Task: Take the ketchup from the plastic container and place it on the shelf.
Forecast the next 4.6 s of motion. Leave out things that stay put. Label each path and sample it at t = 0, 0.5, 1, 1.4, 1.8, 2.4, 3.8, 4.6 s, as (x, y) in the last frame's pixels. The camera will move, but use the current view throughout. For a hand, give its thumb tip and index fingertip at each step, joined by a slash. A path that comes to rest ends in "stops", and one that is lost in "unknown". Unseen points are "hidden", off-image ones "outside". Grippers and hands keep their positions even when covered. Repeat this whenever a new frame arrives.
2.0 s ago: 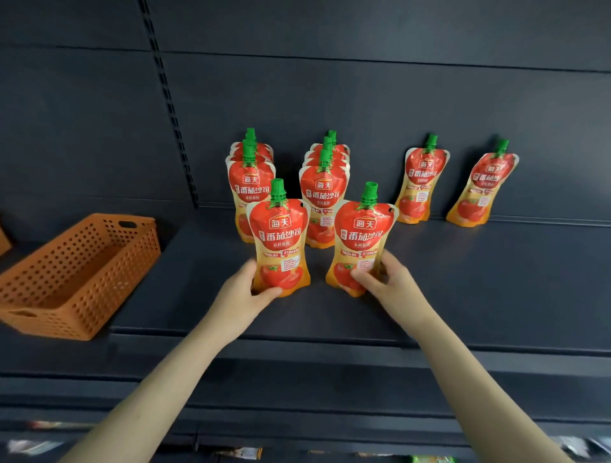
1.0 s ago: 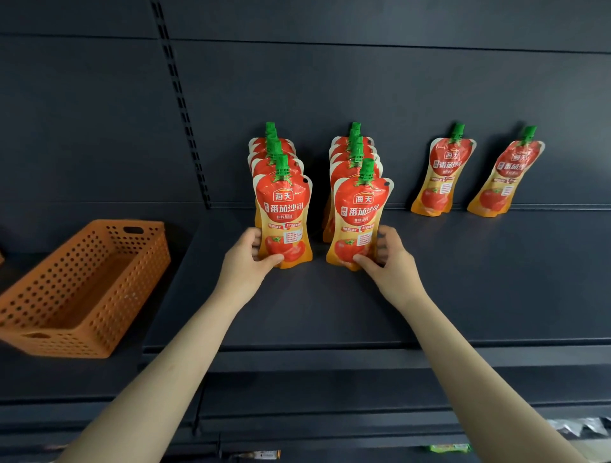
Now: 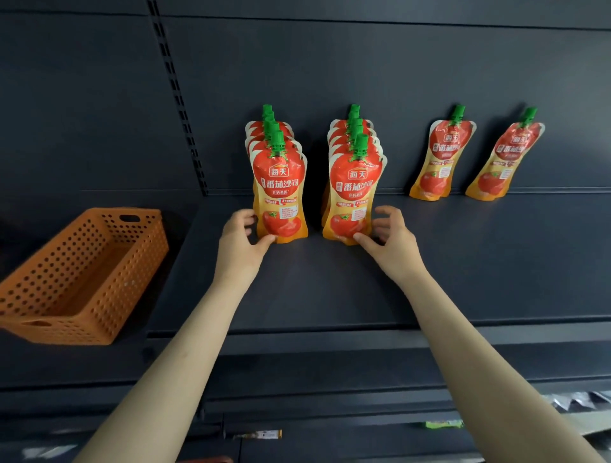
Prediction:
red ketchup pouch with green cap: (280, 194) (274, 177) stops
left hand: (275, 236)/(255, 212) (507, 273)/(506, 243) outside outside outside outside outside outside
right hand: (355, 237)/(374, 211) outside outside outside outside outside outside outside

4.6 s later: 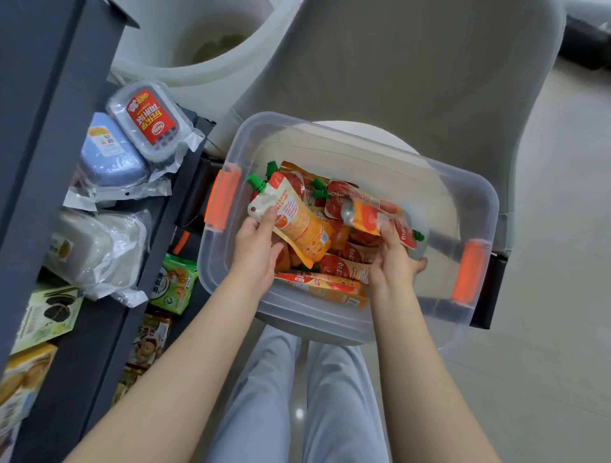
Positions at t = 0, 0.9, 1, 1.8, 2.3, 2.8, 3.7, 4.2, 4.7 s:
red ketchup pouch with green cap: (377, 221) outside hidden hidden hidden hidden hidden hidden hidden

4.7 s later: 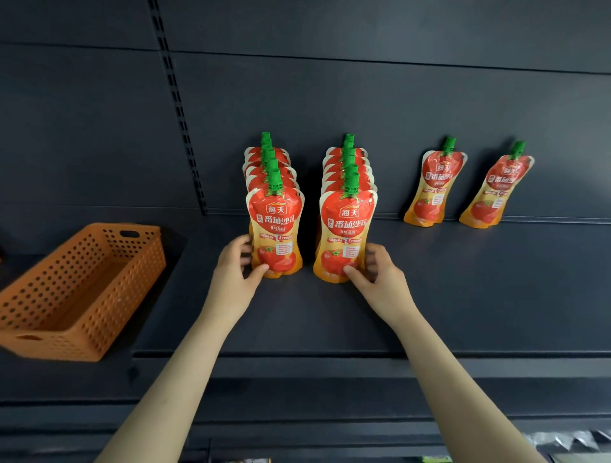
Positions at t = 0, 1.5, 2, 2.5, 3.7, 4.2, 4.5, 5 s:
red ketchup pouch with green cap: (345, 234) hidden hidden hidden hidden (365, 241) (365, 241) hidden
red ketchup pouch with green cap: hidden outside outside outside outside outside outside (586, 232)
left hand: (268, 265)/(253, 236) outside outside outside outside outside outside (586, 254)/(578, 231)
right hand: (345, 269)/(358, 249) outside outside outside outside outside outside outside

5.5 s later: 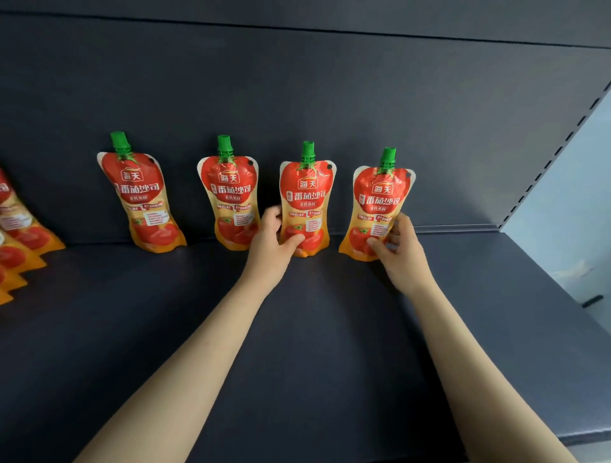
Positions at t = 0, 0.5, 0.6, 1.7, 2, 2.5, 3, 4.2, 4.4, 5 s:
red ketchup pouch with green cap: (376, 212) (380, 199) stops
left hand: (303, 233)/(292, 211) (304, 224)/(290, 204) (304, 223)/(289, 204) (331, 380)/(336, 331) outside outside outside outside outside outside
right hand: (368, 237)/(380, 217) (373, 225)/(393, 188) (373, 224)/(395, 187) outside/(556, 429) outside outside outside outside outside outside

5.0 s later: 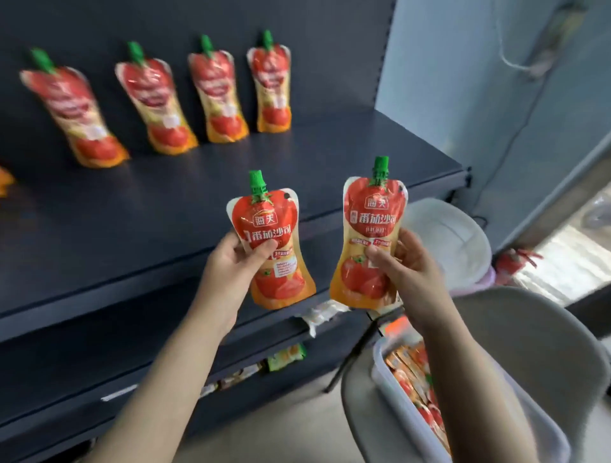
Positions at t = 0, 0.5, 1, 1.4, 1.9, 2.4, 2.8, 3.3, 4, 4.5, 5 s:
red ketchup pouch with green cap: (271, 248) (70, 181) (71, 157) (81, 142) (84, 126) (82, 120) (74, 124) stops
red ketchup pouch with green cap: (369, 242) (190, 164) (166, 146) (164, 130) (160, 116) stops
left hand: (277, 239)/(269, 229) (84, 174)/(74, 163) (90, 176)/(71, 153) (90, 171)/(80, 158) (92, 153)/(80, 144) (91, 150)/(76, 140) (81, 153)/(66, 140) (82, 162)/(57, 145) (276, 281)/(287, 263) (423, 355)/(430, 341) (420, 383)/(417, 362)
right hand: (369, 249)/(370, 234) (191, 176)/(195, 161) (172, 168)/(164, 139) (169, 156)/(173, 138) (167, 141)/(179, 115) (169, 140)/(183, 114) (172, 141)/(183, 112) (180, 147)/(201, 121) (363, 336)/(383, 312) (506, 423)/(516, 412) (462, 419)/(477, 414)

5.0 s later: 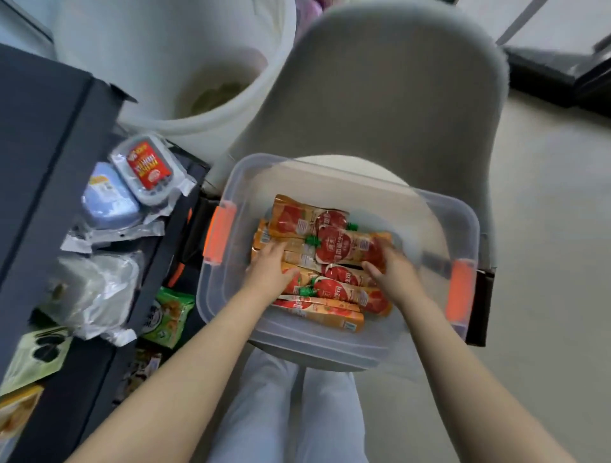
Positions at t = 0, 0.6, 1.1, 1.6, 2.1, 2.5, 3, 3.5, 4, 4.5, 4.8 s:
red ketchup pouch with green cap: (305, 220) (309, 221) (314, 234) (252, 272) hidden hidden hidden hidden hidden hidden hidden
red ketchup pouch with green cap: (351, 248) (349, 250) (373, 241) (407, 272) hidden hidden hidden hidden hidden hidden hidden
left hand: (301, 265)/(286, 238) (298, 218)/(272, 199) (304, 222)/(288, 222) (245, 326)/(232, 306) unknown
right hand: (363, 263)/(376, 237) (363, 252)/(366, 240) (377, 251)/(379, 239) (410, 253)/(398, 239) unknown

